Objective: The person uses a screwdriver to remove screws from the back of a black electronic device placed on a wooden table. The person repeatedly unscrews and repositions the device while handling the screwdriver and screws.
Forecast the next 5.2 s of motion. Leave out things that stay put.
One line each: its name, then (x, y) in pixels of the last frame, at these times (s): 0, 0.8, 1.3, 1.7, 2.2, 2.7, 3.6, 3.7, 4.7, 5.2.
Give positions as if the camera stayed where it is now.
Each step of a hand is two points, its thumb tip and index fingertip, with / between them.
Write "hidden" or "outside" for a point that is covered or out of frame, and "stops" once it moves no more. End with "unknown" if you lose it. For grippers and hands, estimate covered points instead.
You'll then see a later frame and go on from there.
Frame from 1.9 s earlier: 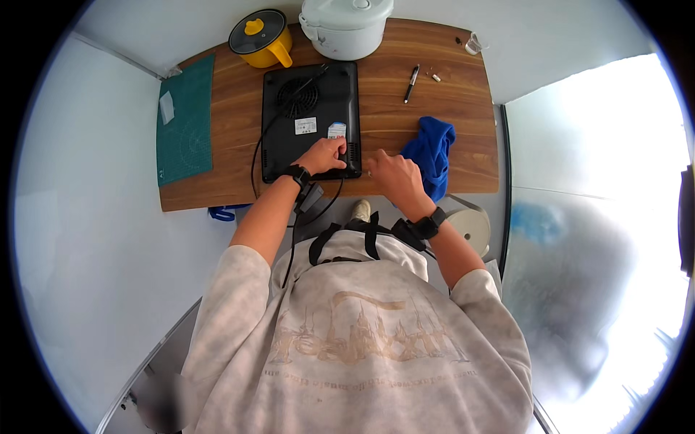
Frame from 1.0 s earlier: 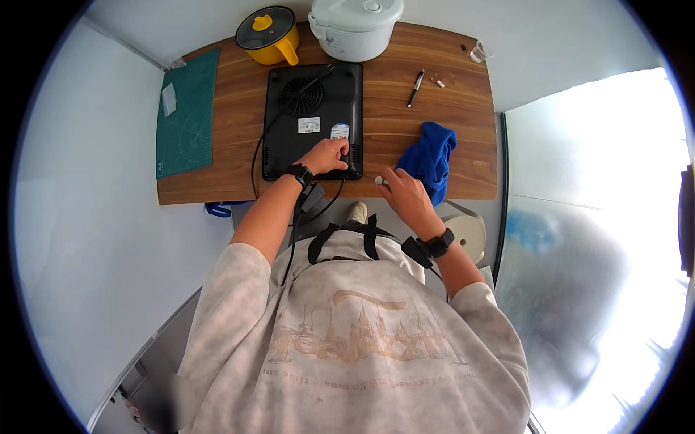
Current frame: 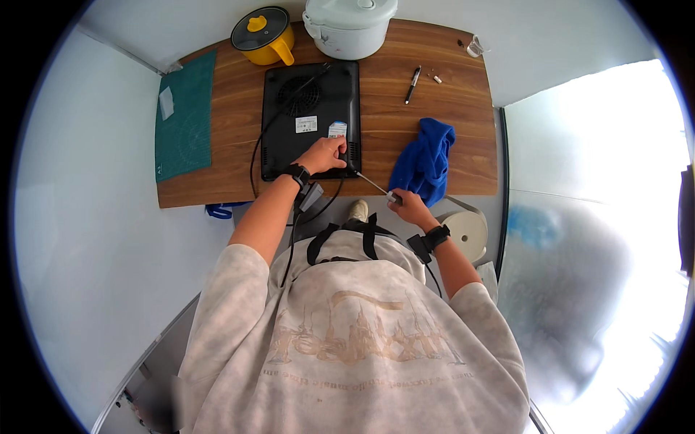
screwdriver with gray and white handle: (387, 194) (388, 189) (389, 190) (387, 190) (387, 187) (387, 187) (386, 185) (386, 185) (385, 184) (374, 176)
right hand: (388, 203)/(391, 198) (387, 196)/(394, 188) (394, 197)/(397, 190) (392, 199)/(394, 188) (391, 195)/(391, 186) (390, 195)/(395, 191) (390, 193)/(395, 189) (390, 193)/(395, 189) (391, 193)/(391, 183) (372, 182)/(374, 167)

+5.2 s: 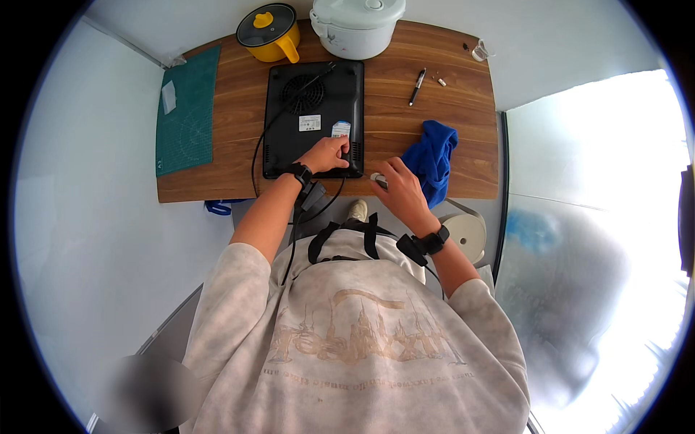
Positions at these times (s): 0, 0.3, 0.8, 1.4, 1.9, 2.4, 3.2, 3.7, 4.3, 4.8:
screwdriver with gray and white handle: (376, 177) (381, 174) (371, 165) (385, 184) (389, 193) (388, 194) (388, 193) (384, 198) (384, 198) (391, 192)
right hand: (374, 183)/(376, 168) (372, 172)/(381, 164) (368, 169)/(374, 155) (393, 196)/(398, 181) (396, 205)/(400, 195) (394, 201)/(396, 198) (392, 199)/(394, 199) (388, 199)/(383, 208) (388, 200)/(385, 209) (397, 194)/(390, 202)

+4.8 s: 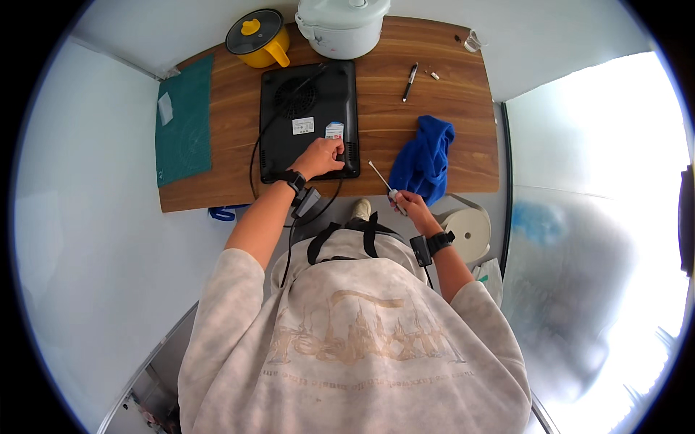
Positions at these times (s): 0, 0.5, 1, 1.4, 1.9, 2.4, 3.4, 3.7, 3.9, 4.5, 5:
screwdriver with gray and white handle: (390, 191) (391, 194) (389, 196) (389, 190) (389, 186) (388, 185) (368, 168) (383, 175) (383, 180) stops
right hand: (396, 193)/(390, 202) (398, 197)/(393, 206) (394, 203)/(398, 201) (392, 198)/(396, 192) (393, 195)/(397, 186) (392, 194)/(396, 184) (363, 166)/(374, 164) (375, 173)/(384, 169) (386, 184)/(393, 177) stops

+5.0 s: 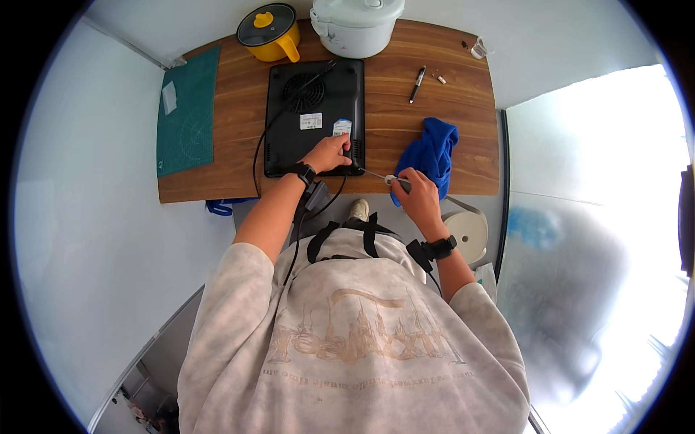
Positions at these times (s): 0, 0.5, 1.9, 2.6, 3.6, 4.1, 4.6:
screwdriver with gray and white handle: (389, 179) (389, 180) (375, 160) (377, 168) (394, 185) (391, 187) (388, 193)
left hand: (350, 163)/(344, 150) (349, 163)/(343, 150) (350, 163)/(344, 150) (349, 163)/(343, 149) (351, 166)/(358, 158) (350, 167)/(355, 160) (353, 168)/(356, 164)
right hand: (394, 182)/(401, 178) (395, 181)/(402, 179) (365, 161)/(379, 149) (383, 176)/(385, 163) (406, 188)/(415, 188) (398, 194)/(405, 190) (395, 191)/(390, 200)

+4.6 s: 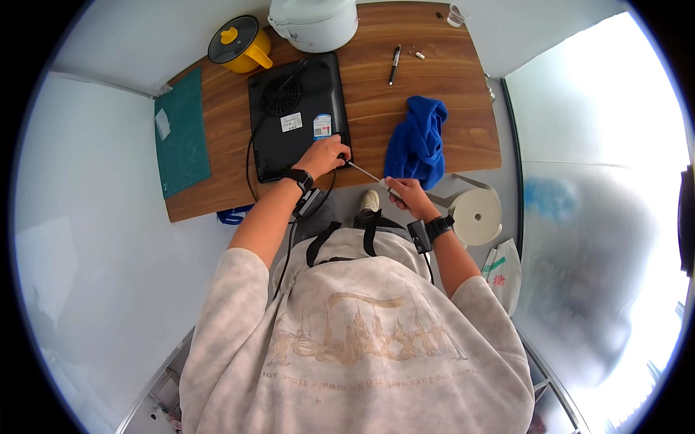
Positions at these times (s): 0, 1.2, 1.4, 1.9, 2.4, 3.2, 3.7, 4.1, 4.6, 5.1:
screwdriver with gray and white handle: (381, 182) (381, 175) (382, 174) (381, 169) (371, 164) (343, 164) (343, 170) (328, 175) (304, 174) (357, 165)
left hand: (341, 163)/(344, 158) (350, 161)/(355, 151) (352, 158)/(353, 152) (331, 147)/(336, 144) (243, 177)/(240, 174) (219, 154)/(219, 155) (225, 147)/(225, 150) (234, 154)/(235, 155) (269, 168)/(271, 162) (268, 145)/(266, 142)
right hand: (387, 179)/(385, 189) (385, 177)/(387, 181) (386, 176)/(389, 180) (387, 172)/(389, 175) (375, 165)/(379, 169) (347, 162)/(350, 170) (346, 166)/(349, 176) (330, 175)/(336, 181) (306, 179)/(314, 171) (355, 169)/(358, 170)

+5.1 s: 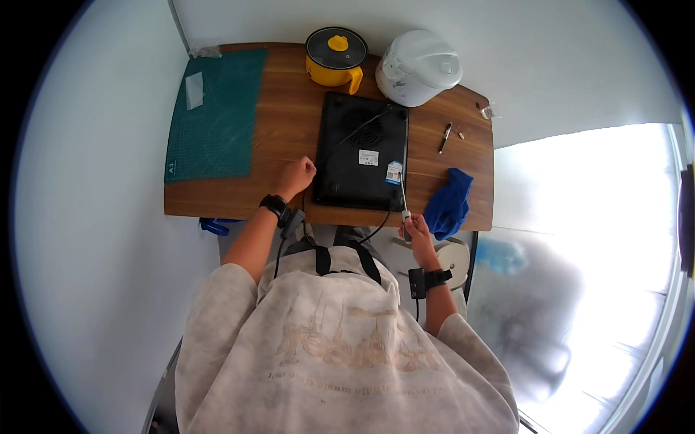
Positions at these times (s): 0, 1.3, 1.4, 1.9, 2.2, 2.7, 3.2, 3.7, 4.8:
black induction cooker: (362, 150) (346, 159) (347, 158) (350, 152) (353, 152) (354, 152) (352, 158) (354, 149) (358, 155)
screwdriver with gray and white handle: (406, 214) (414, 178) (415, 176) (413, 161) (411, 194) (396, 217) (406, 209) (410, 183) (425, 211)
left hand: (316, 168)/(310, 164) (336, 199)/(320, 202) (338, 200)/(324, 205) (339, 192)/(325, 199) (328, 167)/(316, 168) (325, 170)/(311, 130) (324, 185)/(303, 149) (329, 185)/(302, 155) (374, 185)/(393, 175)
right hand: (407, 217)/(403, 217) (404, 186)/(404, 183) (405, 184)/(405, 181) (407, 166)/(412, 160) (405, 200)/(406, 198) (385, 222)/(383, 217) (397, 213)/(393, 205) (401, 191)/(398, 179) (428, 219)/(429, 212)

